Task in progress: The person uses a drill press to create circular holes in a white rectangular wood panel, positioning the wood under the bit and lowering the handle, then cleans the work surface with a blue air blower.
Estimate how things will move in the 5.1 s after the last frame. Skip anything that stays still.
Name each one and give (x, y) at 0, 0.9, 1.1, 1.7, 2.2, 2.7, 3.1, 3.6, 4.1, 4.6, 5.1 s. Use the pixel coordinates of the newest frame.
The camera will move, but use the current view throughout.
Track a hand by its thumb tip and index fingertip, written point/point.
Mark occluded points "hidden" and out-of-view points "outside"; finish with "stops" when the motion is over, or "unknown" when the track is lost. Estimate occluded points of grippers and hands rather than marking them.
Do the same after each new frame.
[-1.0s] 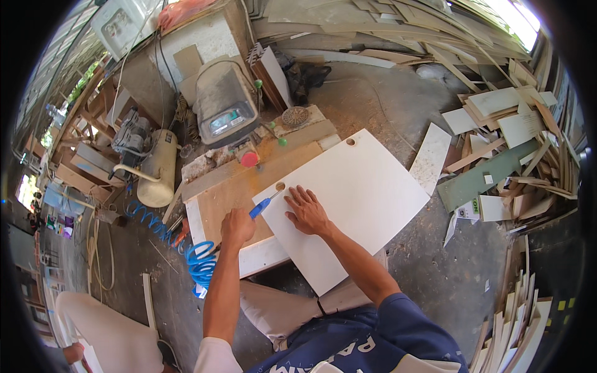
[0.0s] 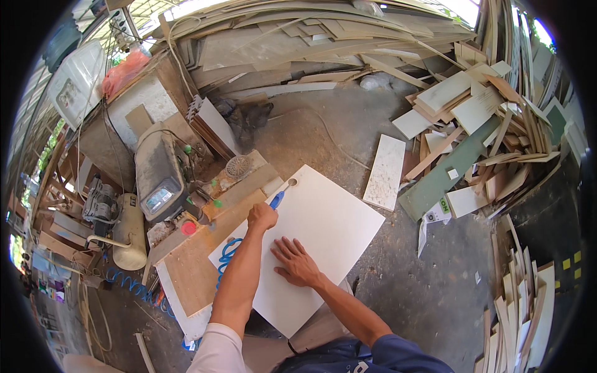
blue air blower gun: (277, 200) (236, 268) (235, 292) (214, 309) (190, 309) (189, 261) (190, 255) (216, 250) (225, 248) (185, 342) (213, 338)
left hand: (275, 213)/(267, 215) (234, 277)/(225, 280) (233, 302)/(223, 304) (217, 318)/(209, 324) (196, 316)/(193, 323) (193, 270)/(189, 279) (196, 264)/(193, 274) (220, 260)/(214, 270) (229, 259)/(221, 265) (194, 346)/(193, 354) (221, 347)/(219, 352)
right hand: (277, 269)/(273, 248) (276, 302)/(272, 280) (275, 304)/(271, 283) (335, 208)/(349, 193) (241, 279)/(236, 259) (265, 281)/(261, 261) (265, 281)/(262, 261) (273, 278)/(272, 260) (355, 242)/(359, 243) (368, 234)/(357, 232) (369, 237)/(356, 233)

